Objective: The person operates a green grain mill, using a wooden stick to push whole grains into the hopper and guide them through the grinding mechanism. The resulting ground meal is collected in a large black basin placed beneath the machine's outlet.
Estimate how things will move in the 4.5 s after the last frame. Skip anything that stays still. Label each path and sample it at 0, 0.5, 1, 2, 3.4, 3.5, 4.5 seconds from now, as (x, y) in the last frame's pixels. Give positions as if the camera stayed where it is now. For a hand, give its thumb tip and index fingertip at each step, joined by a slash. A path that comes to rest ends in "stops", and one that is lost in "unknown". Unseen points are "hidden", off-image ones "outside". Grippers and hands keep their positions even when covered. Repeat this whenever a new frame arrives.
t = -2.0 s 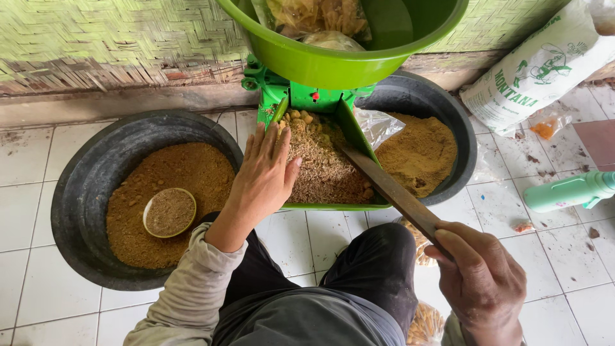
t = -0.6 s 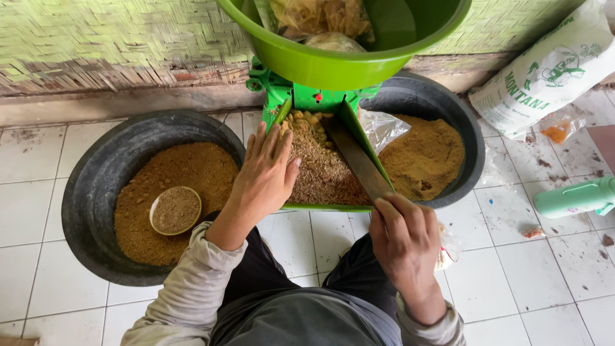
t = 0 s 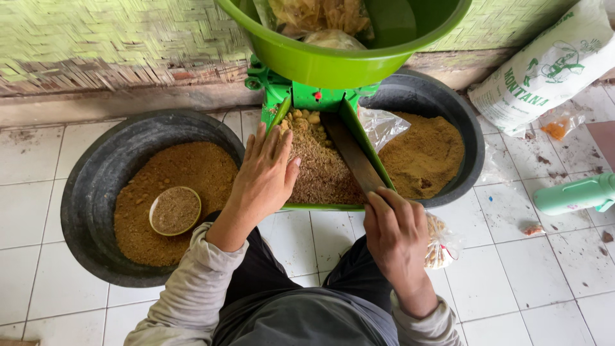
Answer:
flat dark wooden stick: (354, 157) (353, 154) (370, 170) (352, 156) (352, 157) (351, 156) (381, 180)
right hand: (369, 203)/(374, 192) (365, 199)/(370, 185) (386, 205)/(395, 201) (363, 200)/(367, 188) (366, 200)/(371, 191) (363, 199)/(369, 189) (408, 215)/(418, 213)

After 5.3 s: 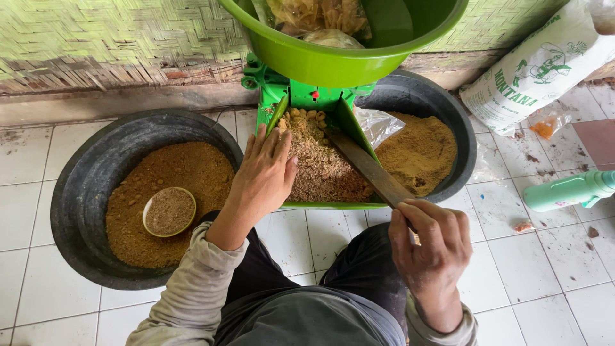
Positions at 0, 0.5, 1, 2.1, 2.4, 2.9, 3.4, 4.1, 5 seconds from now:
flat dark wooden stick: (373, 173) (374, 174) (357, 159) (348, 151) stops
right hand: (396, 211)/(406, 208) (392, 201)/(402, 201) (374, 201)/(382, 196) (359, 191)/(365, 183) (356, 193)/(361, 182) stops

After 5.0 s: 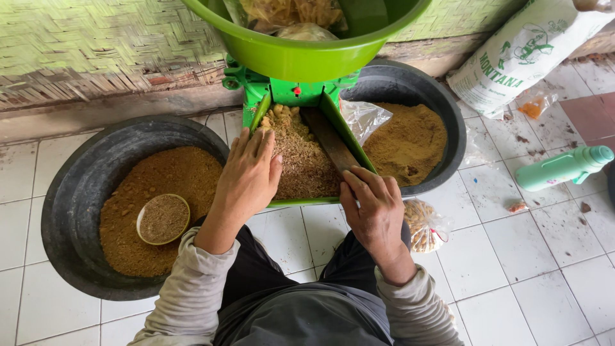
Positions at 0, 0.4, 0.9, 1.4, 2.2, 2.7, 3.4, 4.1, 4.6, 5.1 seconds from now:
flat dark wooden stick: (331, 143) (335, 143) (333, 140) (363, 163) (386, 170) (352, 162) (347, 158) (344, 150) (336, 145) (333, 141)
right hand: (344, 184)/(346, 172) (343, 186)/(347, 174) (343, 183)/(346, 168) (388, 199)/(394, 193) (426, 199)/(441, 200) (376, 198)/(383, 193) (370, 196)/(378, 193) (368, 191)/(374, 187) (353, 190)/(360, 183) (348, 182)/(352, 174)

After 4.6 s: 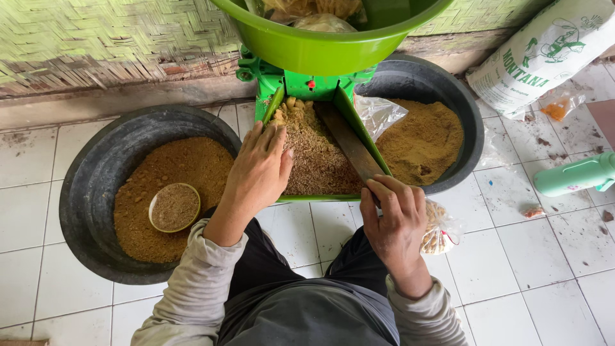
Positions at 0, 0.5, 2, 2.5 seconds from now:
flat dark wooden stick: (349, 143) (346, 139) (344, 137) (368, 149)
right hand: (365, 190)/(372, 182) (359, 181)/(364, 173) (353, 179)/(356, 166) (377, 194)/(387, 186)

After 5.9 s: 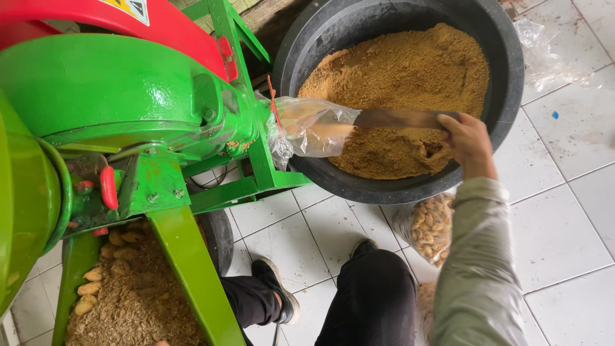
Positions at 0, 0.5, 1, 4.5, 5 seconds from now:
flat dark wooden stick: (384, 118) (313, 118) (390, 134) (370, 137) (366, 170)
right hand: (439, 116)/(436, 120) (350, 116)/(347, 118) (441, 138)/(439, 137) (391, 112)/(387, 112) (364, 192)/(377, 186)

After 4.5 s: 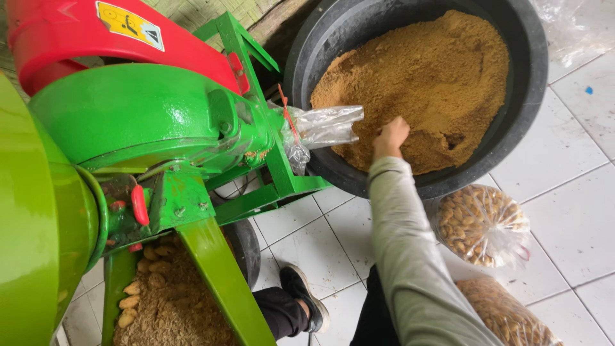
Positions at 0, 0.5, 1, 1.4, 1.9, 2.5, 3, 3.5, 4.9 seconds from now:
flat dark wooden stick: (380, 132) (378, 164) (407, 176) (419, 201) outside outside outside outside outside
right hand: (398, 104)/(395, 106) (378, 186)/(390, 180) (423, 194)/(425, 175) (438, 226)/(436, 202) outside outside outside outside outside

